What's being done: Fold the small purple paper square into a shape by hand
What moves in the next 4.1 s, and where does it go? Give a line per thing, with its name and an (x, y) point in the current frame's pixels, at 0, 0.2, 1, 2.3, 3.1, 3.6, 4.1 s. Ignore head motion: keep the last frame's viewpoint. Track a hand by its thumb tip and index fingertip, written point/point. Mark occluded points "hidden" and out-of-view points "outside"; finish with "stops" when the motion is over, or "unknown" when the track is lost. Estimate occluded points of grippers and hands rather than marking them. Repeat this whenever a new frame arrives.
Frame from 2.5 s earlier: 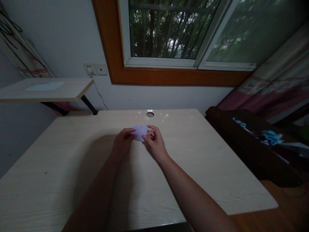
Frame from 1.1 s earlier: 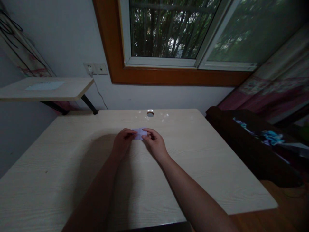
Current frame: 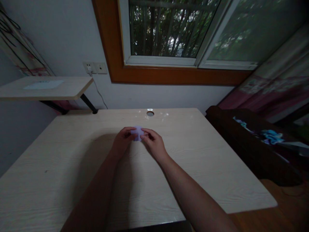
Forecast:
left hand: (137, 135)/(135, 130) (137, 135)/(132, 124) (134, 134)/(134, 132) (137, 135)/(136, 131) (136, 135)/(135, 132) (136, 134)/(136, 133) (138, 135)/(139, 134)
right hand: (142, 136)/(142, 130) (143, 136)/(146, 125) (149, 135)/(144, 135) (143, 136)/(141, 132) (144, 136)/(141, 134) stops

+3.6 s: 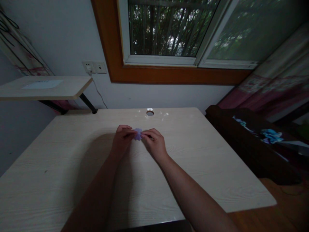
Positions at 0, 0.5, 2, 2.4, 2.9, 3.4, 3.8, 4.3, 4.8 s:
left hand: (136, 134)/(136, 133) (137, 135)/(138, 134) (140, 140)/(139, 133) (137, 136)/(136, 133) (137, 135)/(136, 133) (138, 137)/(137, 133) (138, 136)/(137, 134) (139, 138)/(138, 134) (139, 139)/(138, 139)

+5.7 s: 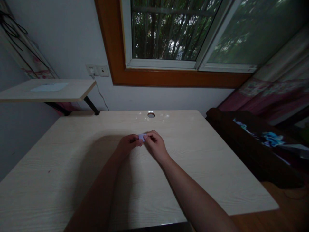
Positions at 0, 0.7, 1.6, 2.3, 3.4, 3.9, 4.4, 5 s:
left hand: (142, 141)/(140, 142) (138, 136)/(137, 136) (139, 137)/(138, 138) (139, 137)/(139, 139) (135, 134)/(136, 138) (135, 134)/(136, 136) stops
right hand: (145, 136)/(145, 139) (144, 136)/(143, 139) (142, 138)/(142, 139) (143, 137)/(142, 139) (147, 135)/(145, 136) (146, 135)/(144, 137) (147, 135)/(145, 137) (146, 135)/(147, 133)

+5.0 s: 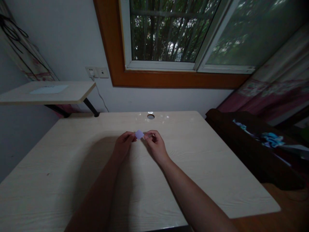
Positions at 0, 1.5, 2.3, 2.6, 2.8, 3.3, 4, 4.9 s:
small purple paper square: (139, 135) (140, 139) (139, 141) (139, 140) (140, 141) (142, 143) (141, 139) (139, 142)
left hand: (134, 135)/(136, 137) (139, 139)/(138, 141) (138, 139)/(138, 139) (138, 138)/(138, 137) (139, 139)/(139, 138) (141, 142)/(140, 141) (139, 139)/(137, 141) (139, 141)/(139, 141)
right hand: (145, 137)/(146, 135) (143, 139)/(143, 136) (143, 140)/(142, 141) (143, 139)/(142, 141) (143, 140)/(143, 141) (144, 139)/(142, 141) (147, 136)/(148, 133) (142, 141)/(140, 143)

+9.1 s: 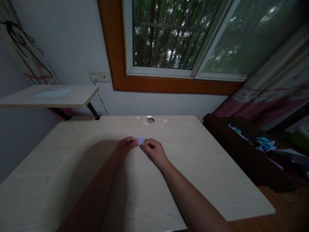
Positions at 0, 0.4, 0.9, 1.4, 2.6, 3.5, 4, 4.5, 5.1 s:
right hand: (143, 145)/(143, 147) (143, 143)/(142, 144) (144, 142)/(143, 145) (145, 141)/(143, 143) (144, 141)/(144, 144) (145, 141)/(143, 143) (144, 142)/(143, 144) (146, 139)/(145, 140) (144, 141)/(143, 144)

